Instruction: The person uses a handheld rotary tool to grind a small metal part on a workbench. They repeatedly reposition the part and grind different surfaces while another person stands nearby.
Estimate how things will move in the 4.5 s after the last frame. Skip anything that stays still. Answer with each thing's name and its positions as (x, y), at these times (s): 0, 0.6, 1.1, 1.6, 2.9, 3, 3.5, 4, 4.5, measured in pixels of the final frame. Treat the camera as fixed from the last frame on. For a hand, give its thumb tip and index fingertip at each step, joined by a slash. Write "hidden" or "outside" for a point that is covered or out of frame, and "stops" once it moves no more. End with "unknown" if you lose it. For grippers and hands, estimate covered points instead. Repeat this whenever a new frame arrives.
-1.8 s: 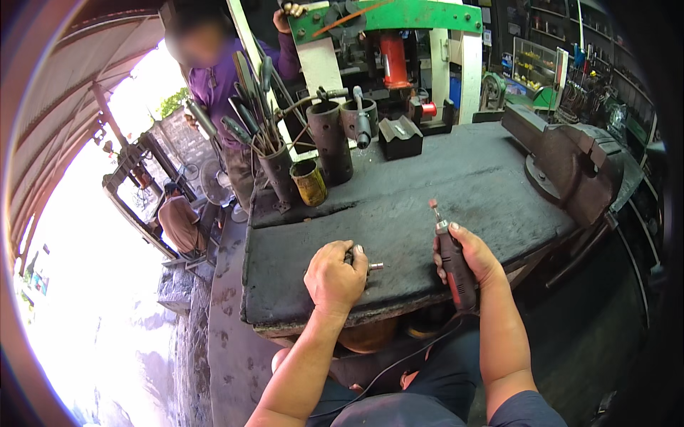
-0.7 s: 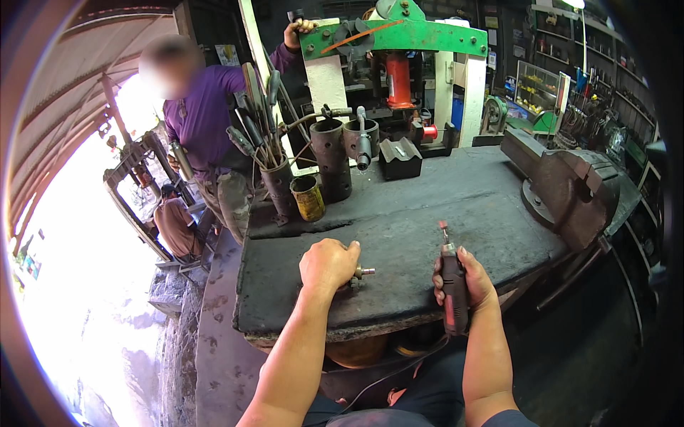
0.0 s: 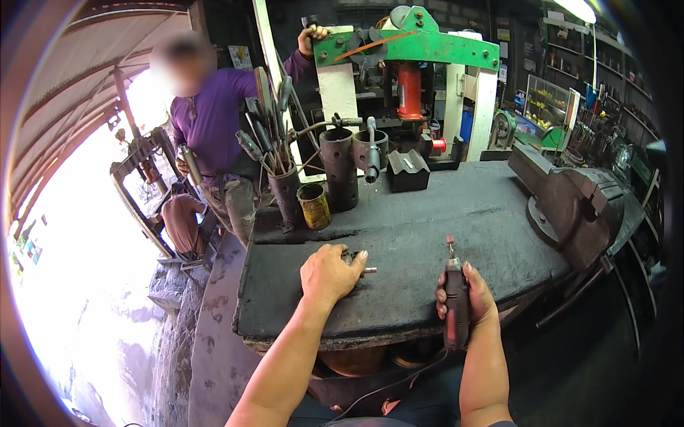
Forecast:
black and red rotary tool: (456, 303) (448, 306) (418, 304) (411, 304) (415, 302) (415, 308) (416, 302) stops
small metal rotor with shaft: (352, 266) (355, 294) (360, 294) stops
left hand: (364, 255)/(346, 252) (370, 272)/(357, 272) (369, 268)/(360, 278) stops
right hand: (468, 259)/(442, 282) (449, 264)/(433, 281) (399, 311)/(426, 311) (395, 312)/(423, 310) (398, 313)/(425, 310) (397, 319)/(425, 315) (399, 314)/(425, 309) unknown

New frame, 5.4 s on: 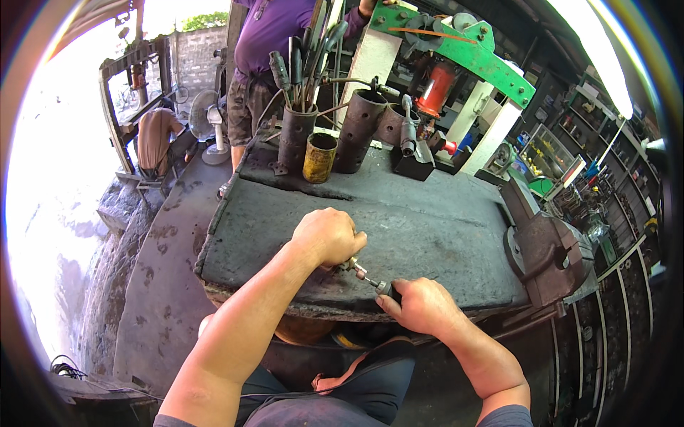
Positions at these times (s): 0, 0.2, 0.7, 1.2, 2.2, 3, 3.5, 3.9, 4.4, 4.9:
black and red rotary tool: (394, 292) (393, 292) (396, 292) (392, 289) (394, 282) (426, 305) (417, 290) (419, 291) (422, 292) (428, 290)
left hand: (361, 238)/(344, 244) (361, 237)/(345, 243) (360, 237)/(343, 243) (359, 236)/(342, 242) (358, 237)/(343, 243) (358, 238)/(343, 241) (349, 225)/(330, 232) (353, 223)/(325, 205) (187, 324)/(171, 297) (232, 316)/(221, 297)
right hand: (379, 298)/(401, 299) (377, 300)/(400, 300) (382, 296)/(403, 297) (377, 296)/(400, 297) (380, 290)/(401, 292) (416, 283)/(410, 288) (431, 258)/(410, 260) (434, 259)/(411, 259) (440, 263)/(414, 261) (445, 260)/(423, 259)

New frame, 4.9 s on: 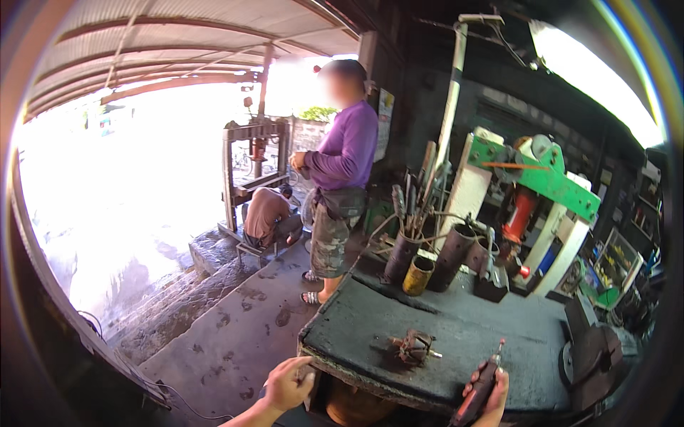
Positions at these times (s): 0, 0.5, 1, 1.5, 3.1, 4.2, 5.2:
left hand: (312, 375)/(309, 359) (308, 353)/(306, 336) (354, 318)/(346, 293) (351, 316)/(342, 293) (347, 318)/(342, 298) (341, 319)/(338, 301) (347, 318)/(342, 299)

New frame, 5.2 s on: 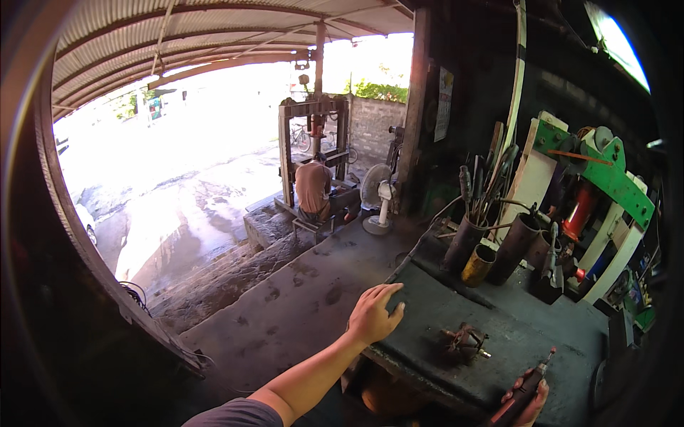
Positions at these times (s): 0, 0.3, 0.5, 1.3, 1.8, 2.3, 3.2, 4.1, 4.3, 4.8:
black and red rotary tool: (520, 398) (513, 403) (509, 403) (511, 402) (512, 401) (512, 401) (507, 400) (503, 398) (503, 398) (502, 403)
small metal rotor with shaft: (465, 343) (465, 343) (465, 343) (463, 341) (463, 315) (465, 316) (460, 340) (453, 344) (453, 343) (467, 346)
left hand: (401, 305)/(399, 284) (391, 326)/(395, 310) (392, 384)/(400, 371) (456, 361)/(477, 327) (468, 336)/(465, 306) (468, 336)/(465, 305) (462, 350)/(472, 328) (471, 336)/(465, 330) (473, 336)/(465, 329) (469, 355)/(475, 337)
right hand: (545, 379)/(529, 372) (541, 380)/(527, 373) (536, 384)/(522, 374) (537, 380)/(518, 373) (538, 381)/(518, 374) (537, 381)/(518, 374) (532, 379)/(521, 368) (528, 376)/(511, 368) (527, 376)/(510, 368) (524, 385)/(509, 376)

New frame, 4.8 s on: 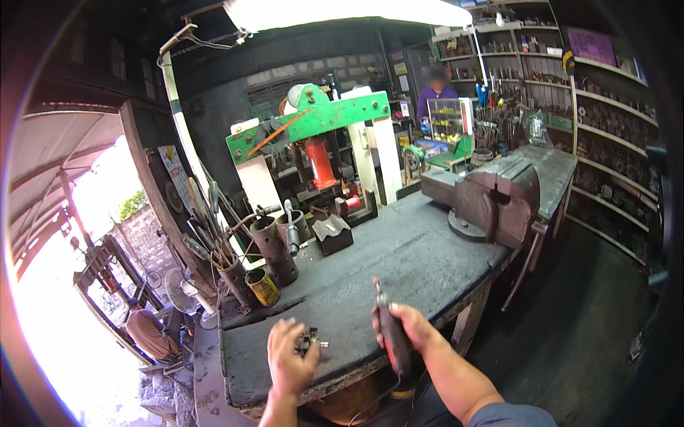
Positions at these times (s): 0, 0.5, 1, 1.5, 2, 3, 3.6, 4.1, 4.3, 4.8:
black and red rotary tool: (393, 334) (372, 371) (403, 372) (399, 360) (389, 374) (402, 371) (383, 337) stops
left hand: (316, 345)/(303, 332) (383, 396)/(374, 389) (412, 399)/(403, 396) (411, 389)/(398, 383) (406, 407)/(395, 390) (390, 394)/(385, 386) (288, 327)/(290, 325) (296, 324)/(294, 324) stops
right hand: (388, 310)/(372, 317) (371, 358)/(351, 350) (404, 362)/(383, 351) (402, 342)/(383, 333) (390, 360)/(370, 354) (408, 350)/(383, 339) (380, 307)/(361, 309) (375, 304)/(356, 311) (374, 304)/(356, 313) (369, 302)/(354, 315)

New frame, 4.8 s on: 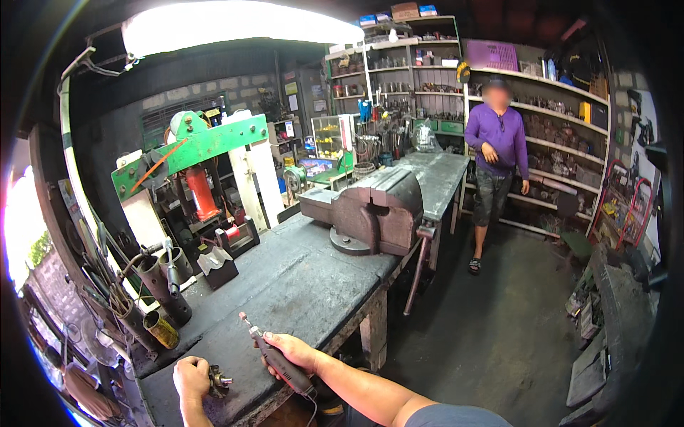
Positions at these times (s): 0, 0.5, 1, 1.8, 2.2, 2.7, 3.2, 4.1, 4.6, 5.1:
black and red rotary tool: (282, 364) (278, 364) (276, 360) (280, 363) (281, 365) (283, 367) (270, 374) (266, 371) (267, 372) (263, 381)
small metal rotor with shaft: (215, 381) (212, 381) (212, 381) (212, 386) (213, 386) (218, 385) (227, 381) (228, 380) (229, 380) (223, 382)
left hand: (201, 362)/(201, 363) (198, 363)/(198, 364) (197, 363)/(197, 367) (195, 369)/(198, 371) (196, 369)/(199, 371) (204, 365)/(204, 367) (211, 362)/(214, 365) (215, 360)/(217, 363) (216, 359)/(217, 362) (211, 363)/(211, 363)
right hand: (263, 332)/(253, 346) (260, 330)/(250, 344) (258, 327)/(251, 343) (264, 330)/(253, 345) (263, 331)/(251, 346) (259, 339)/(257, 349) (261, 385)/(273, 377) (261, 384)/(276, 373) (261, 385)/(275, 372) (258, 390)/(273, 379)

